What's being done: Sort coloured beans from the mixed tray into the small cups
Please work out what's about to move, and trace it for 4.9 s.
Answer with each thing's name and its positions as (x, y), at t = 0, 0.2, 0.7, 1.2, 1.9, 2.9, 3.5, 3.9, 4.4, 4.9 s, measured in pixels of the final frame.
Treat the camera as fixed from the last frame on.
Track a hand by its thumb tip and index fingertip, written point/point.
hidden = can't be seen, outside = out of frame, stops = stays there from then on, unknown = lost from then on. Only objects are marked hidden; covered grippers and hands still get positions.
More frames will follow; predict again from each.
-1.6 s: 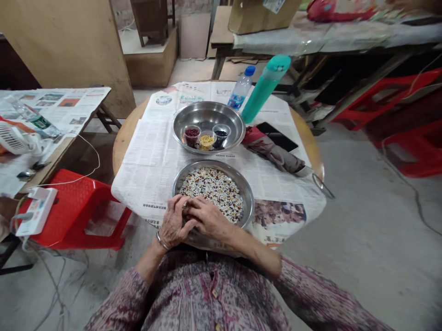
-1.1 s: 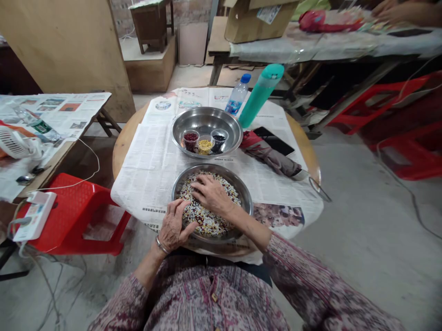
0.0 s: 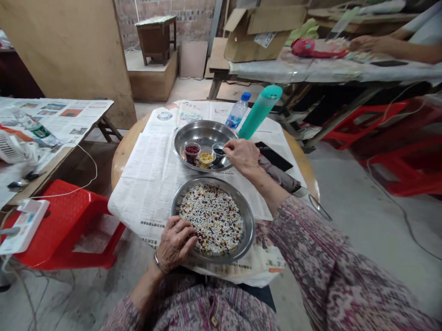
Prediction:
left hand: (196, 237)/(198, 235) (197, 237)/(198, 236) (198, 238)/(198, 236) (198, 241)/(194, 227) (199, 233)/(201, 218) (208, 248)/(211, 250) (218, 225)/(226, 214) (200, 217)/(201, 219) (216, 218)/(220, 205) (218, 231)/(224, 232)
right hand: (226, 150)/(223, 150) (222, 152)/(219, 151) (219, 152)/(219, 152) (201, 229)/(200, 233) (219, 223)/(209, 217) (245, 234)/(239, 219) (242, 234)/(238, 219) (242, 233)/(238, 219) (241, 233)/(238, 219) (245, 234)/(239, 219)

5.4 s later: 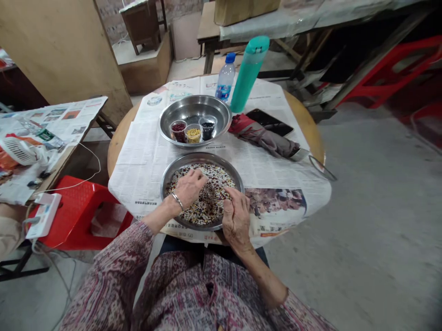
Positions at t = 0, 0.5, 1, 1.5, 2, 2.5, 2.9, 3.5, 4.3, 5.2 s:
red bean: hidden hidden hidden hidden hidden hidden (201, 185) (176, 127) hidden hidden
left hand: (201, 186)/(207, 184) (204, 202)/(211, 197) (226, 201)/(232, 188) (189, 196)/(190, 191) (181, 196)/(185, 196) (180, 200)/(182, 202) (180, 199)/(179, 203) (180, 198)/(178, 203) (182, 200)/(180, 204) (178, 198)/(179, 203)
right hand: (228, 201)/(223, 188) (227, 202)/(223, 189) (233, 203)/(226, 188) (226, 202)/(220, 193) (196, 207)/(190, 198) (207, 185)/(204, 183) (202, 186)/(204, 189) (176, 127)/(175, 127) (176, 139)/(177, 143) (186, 191)/(183, 188)

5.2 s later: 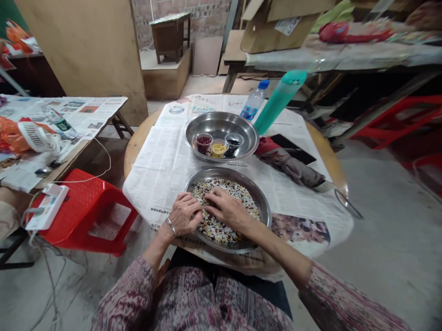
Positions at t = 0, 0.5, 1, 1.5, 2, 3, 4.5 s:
left hand: (201, 211)/(201, 216) (202, 212)/(200, 217) (201, 209)/(202, 205) stops
right hand: (208, 204)/(205, 200) (225, 224)/(220, 227) (200, 208)/(196, 198) (230, 193)/(226, 190) (223, 233)/(221, 240) (236, 205)/(231, 199) (210, 203)/(209, 194)

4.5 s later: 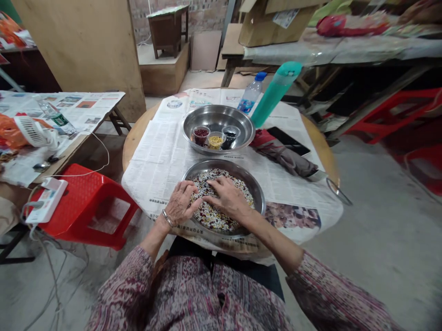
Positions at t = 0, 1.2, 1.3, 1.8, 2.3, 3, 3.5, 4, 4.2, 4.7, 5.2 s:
left hand: (200, 200)/(199, 195) (207, 213)/(204, 193) (207, 221)/(205, 195) (213, 186)/(216, 177) (212, 196)/(216, 193) (216, 198)/(222, 192) (217, 193)/(225, 194) (229, 217)/(239, 217) (226, 195)/(231, 193) (214, 213)/(219, 198) (233, 184)/(233, 175)
right hand: (207, 193)/(206, 185) (227, 215)/(228, 200) (226, 218)/(225, 204) (223, 183)/(218, 180) (225, 199)/(217, 197) (237, 210)/(231, 208) (242, 212)/(234, 212) (248, 212)/(242, 209) (246, 210)/(243, 206) (244, 211)/(240, 205) (245, 210)/(240, 203)

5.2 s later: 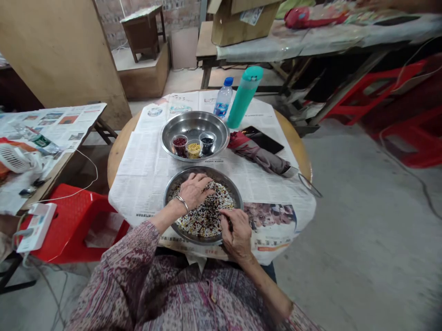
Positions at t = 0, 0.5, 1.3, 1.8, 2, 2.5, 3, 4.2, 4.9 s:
left hand: (213, 192)/(213, 183) (209, 225)/(216, 217) (183, 212)/(187, 211) (183, 213)/(186, 214) (183, 213)/(185, 216) (183, 213)/(183, 210) (186, 215)/(186, 214) (186, 218)/(186, 221) (186, 217)/(191, 211)
right hand: (224, 218)/(218, 212) (226, 218)/(220, 211) (219, 206)/(215, 199) (210, 227)/(205, 232) (206, 231)/(195, 234) (184, 215)/(178, 208) (198, 207)/(193, 201) (191, 194)/(188, 193) (204, 202)/(200, 204)

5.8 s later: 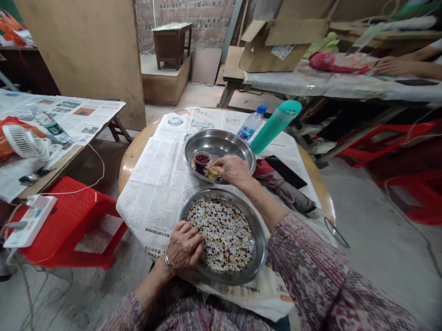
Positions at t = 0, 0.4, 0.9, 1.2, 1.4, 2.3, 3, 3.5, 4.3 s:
left hand: (204, 243)/(206, 243) (204, 244)/(206, 243) (203, 243)/(205, 243) (203, 243)/(205, 243) (200, 240)/(205, 238) (199, 236)/(204, 230) (213, 220)/(220, 221) (244, 249)/(248, 227) (221, 264)/(221, 260)
right hand: (218, 167)/(213, 166) (216, 168)/(211, 168) (215, 168)/(211, 167) (216, 165)/(215, 167) (217, 200)/(216, 202) (223, 235)/(213, 232) (251, 253)/(242, 245) (260, 254)/(254, 237) (256, 252)/(252, 237)

